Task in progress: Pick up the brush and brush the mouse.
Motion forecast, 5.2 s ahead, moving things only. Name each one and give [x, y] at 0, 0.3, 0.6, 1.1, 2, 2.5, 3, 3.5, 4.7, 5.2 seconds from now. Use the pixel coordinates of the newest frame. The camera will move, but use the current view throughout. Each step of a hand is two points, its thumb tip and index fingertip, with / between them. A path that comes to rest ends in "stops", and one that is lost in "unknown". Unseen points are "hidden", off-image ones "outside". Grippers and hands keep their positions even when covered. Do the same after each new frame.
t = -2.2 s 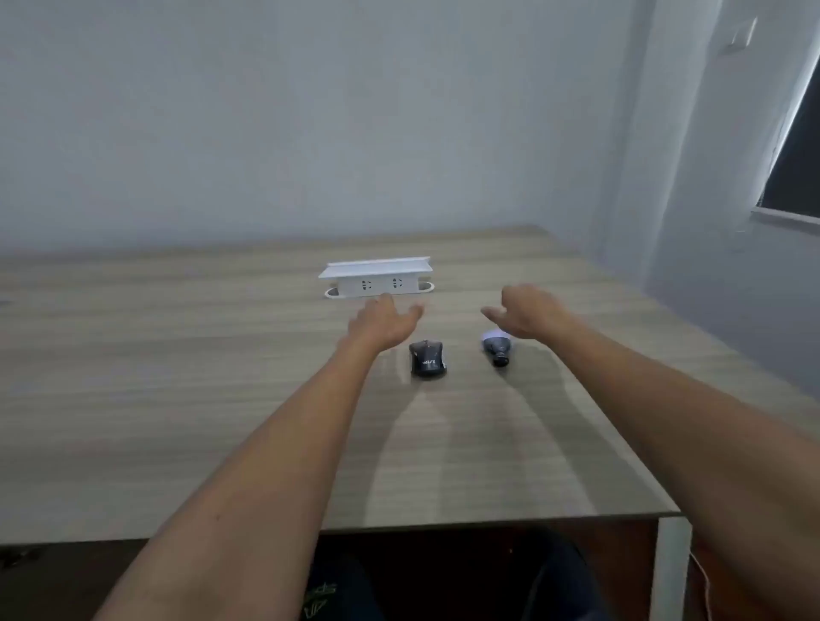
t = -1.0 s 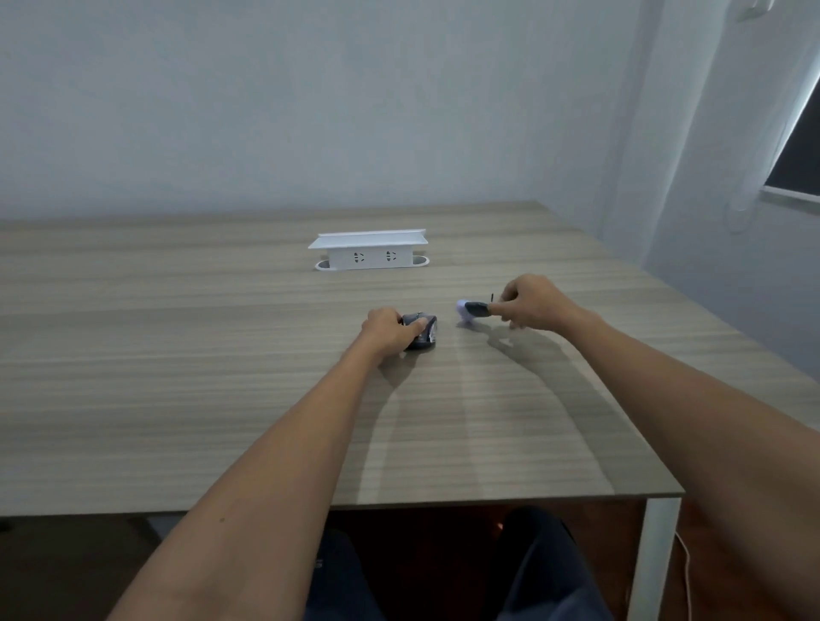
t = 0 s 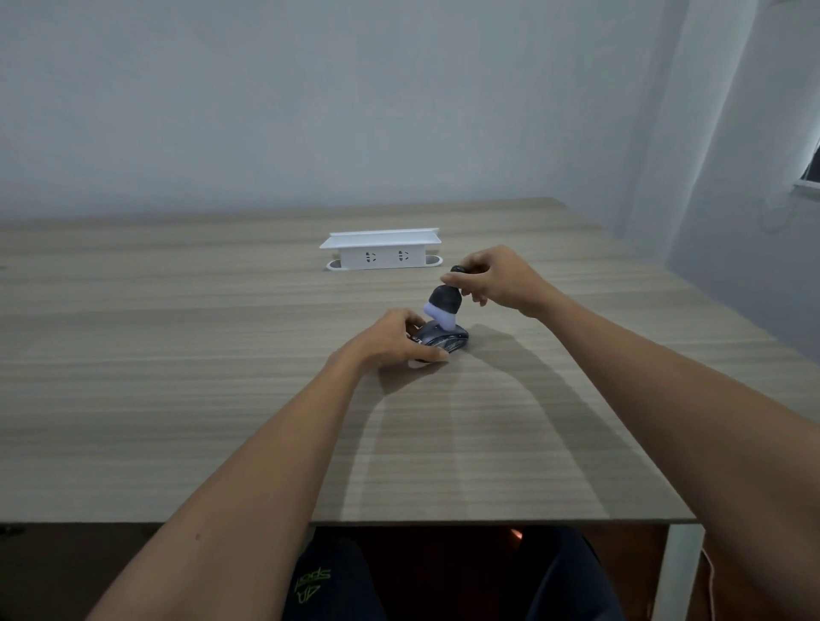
black-handled brush with pale bristles: [446, 298] [446, 300] [446, 304] [438, 314] [448, 310] [450, 309] [451, 309] [459, 311] [454, 311] [453, 316]
left hand: [448, 355]/[430, 333] [441, 354]/[426, 333] [438, 355]/[428, 331] [433, 356]/[429, 336] [435, 356]/[431, 335] [434, 355]/[430, 335] stops
right hand: [445, 277]/[452, 287] [448, 286]/[456, 286] [448, 293]/[453, 295] [452, 310]/[441, 301] [450, 290]/[461, 298] [453, 290]/[461, 302] [455, 289]/[463, 302] [464, 291]/[470, 305] [459, 290]/[463, 303] [458, 299]/[464, 312]

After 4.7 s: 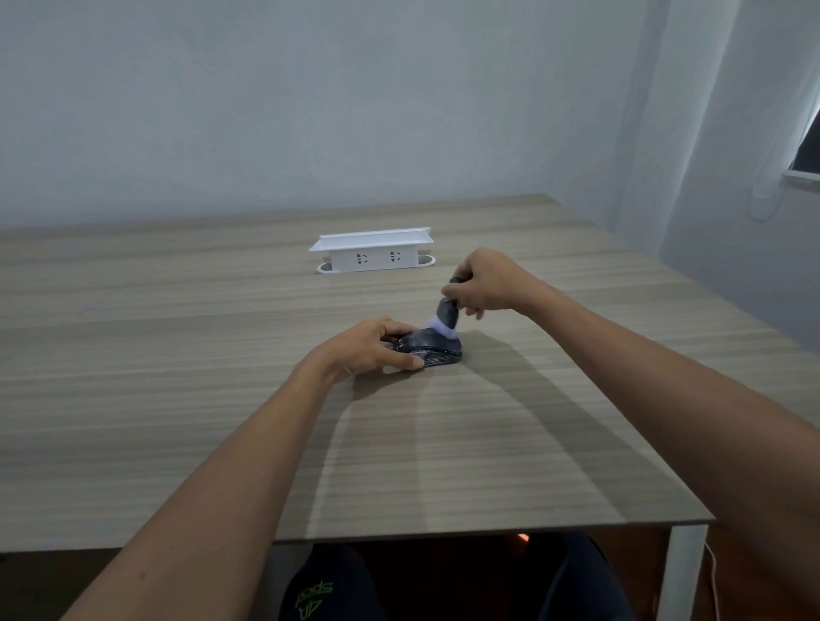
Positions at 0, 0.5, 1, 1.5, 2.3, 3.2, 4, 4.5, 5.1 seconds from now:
black-handled brush with pale bristles: [448, 312] [448, 318] [453, 322] [449, 323] [471, 332] [469, 331] [472, 336] [471, 337] [440, 319]
right hand: [454, 291]/[458, 304] [453, 300]/[459, 313] [464, 306]/[468, 324] [463, 306]/[466, 325] [483, 316]/[484, 334] [483, 314]/[480, 331] [486, 321]/[485, 337] [485, 322]/[483, 336] [452, 305]/[453, 319]

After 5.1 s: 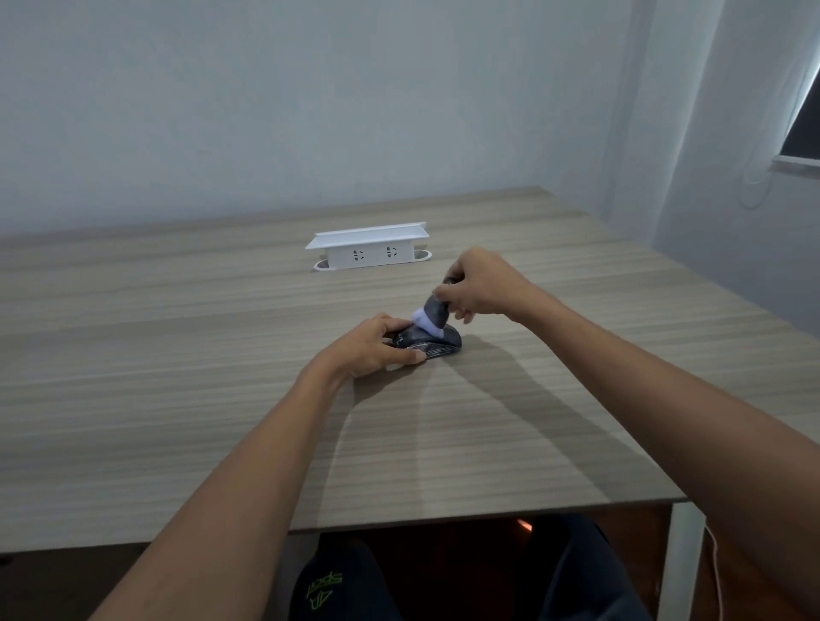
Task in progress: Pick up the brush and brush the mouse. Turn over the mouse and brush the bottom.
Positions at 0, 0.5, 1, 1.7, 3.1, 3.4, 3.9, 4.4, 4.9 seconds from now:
black-handled brush with pale bristles: [437, 310] [430, 310] [428, 310] [457, 315] [444, 340] stops
left hand: [422, 354]/[421, 329] [423, 355]/[425, 333] [424, 355]/[428, 334] [425, 339]/[424, 342] [422, 335]/[414, 344] [424, 333]/[414, 345] stops
right hand: [449, 296]/[450, 310] [439, 292]/[445, 306] [436, 292]/[441, 305] [469, 302]/[481, 314] [463, 335]/[467, 349] [459, 347]/[458, 366] [452, 354]/[446, 370] [452, 344]/[450, 359] [456, 344]/[456, 354]

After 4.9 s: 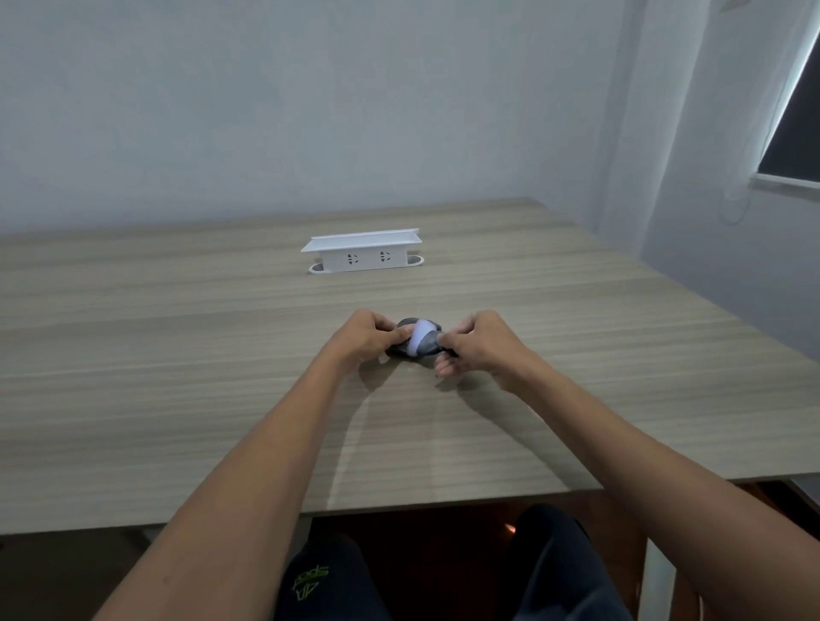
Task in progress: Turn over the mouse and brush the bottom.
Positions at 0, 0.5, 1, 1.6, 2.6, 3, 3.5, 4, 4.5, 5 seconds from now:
black-handled brush with pale bristles: [432, 341] [457, 336] [454, 336] [431, 349] [441, 328] [436, 330] [430, 333] [424, 340] [444, 330] [454, 325]
right hand: [445, 343]/[445, 352] [460, 340]/[464, 345] [459, 338]/[464, 338] [440, 342]/[440, 354] [449, 326]/[444, 337] [443, 331]/[440, 343] [442, 338]/[437, 354] [434, 345]/[428, 365] [457, 333]/[449, 351] [469, 325]/[467, 337]

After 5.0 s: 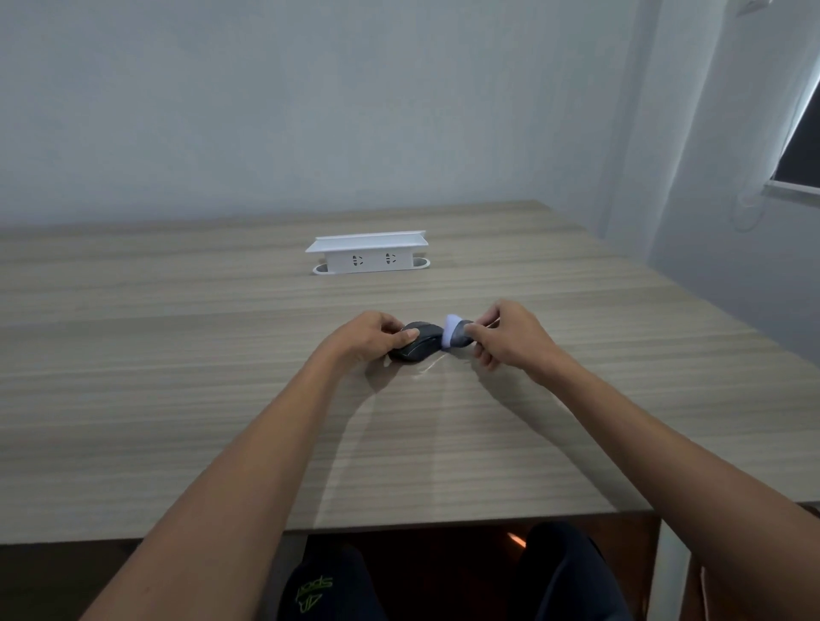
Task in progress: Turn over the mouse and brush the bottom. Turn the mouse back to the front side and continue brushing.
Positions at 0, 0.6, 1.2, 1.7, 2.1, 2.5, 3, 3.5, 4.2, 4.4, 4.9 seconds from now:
black computer mouse: [416, 342] [421, 341] [415, 334] [409, 335] [414, 328] [411, 334] [408, 335] [408, 334] [405, 333] [401, 334] [398, 332]
black-handled brush with pale bristles: [463, 333] [466, 319] [455, 326] [445, 319] [458, 316] [449, 302] [438, 304] [424, 305] [442, 312] [433, 322] [429, 326]
left hand: [418, 332]/[411, 340] [413, 332]/[410, 308] [394, 332]/[398, 309] [423, 322]/[400, 320] [418, 345]/[408, 325] [410, 349]/[401, 324] [411, 350]/[404, 324] [409, 350]/[408, 326] [403, 337]/[406, 335] [401, 331]/[404, 330] [400, 323]/[394, 315]
right hand: [477, 332]/[476, 345] [477, 309]/[479, 315] [465, 312]/[466, 323] [458, 305]/[458, 319] [470, 303]/[472, 311] [456, 287]/[462, 299] [436, 286]/[453, 302] [421, 289]/[435, 302] [448, 303]/[456, 314] [442, 309]/[449, 319] [442, 322]/[446, 331]

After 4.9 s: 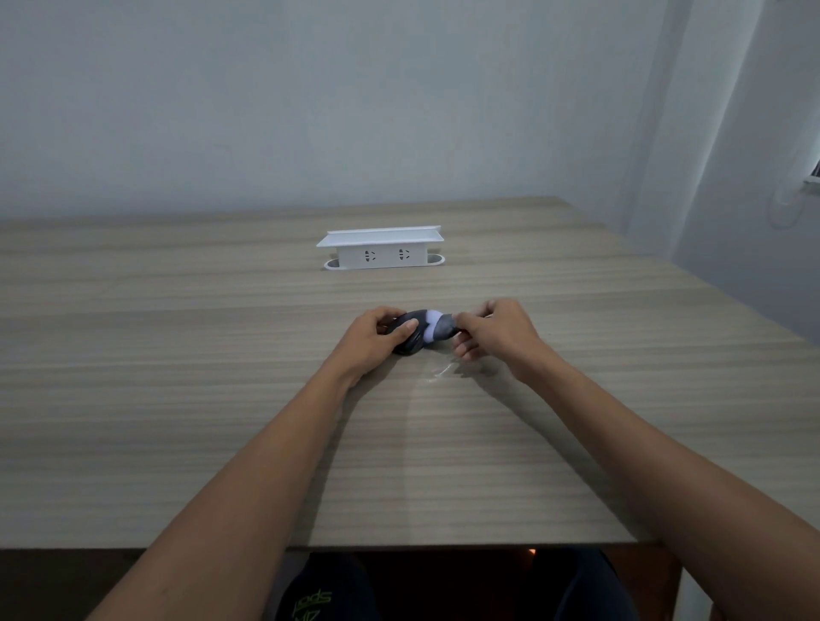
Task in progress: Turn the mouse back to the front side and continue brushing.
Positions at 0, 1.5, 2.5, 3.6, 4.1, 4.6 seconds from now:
black-handled brush with pale bristles: [445, 327] [434, 341] [432, 341] [449, 319] [451, 312] [462, 305]
left hand: [414, 322]/[408, 313] [413, 323]/[405, 314] [411, 322]/[407, 314] [410, 322]/[406, 314] [413, 321]/[405, 315] [420, 339]/[401, 306]
right hand: [459, 322]/[463, 332] [441, 340]/[441, 355] [441, 336]/[446, 351] [457, 318]/[458, 330] [454, 311]/[469, 308] [471, 294]/[473, 304]

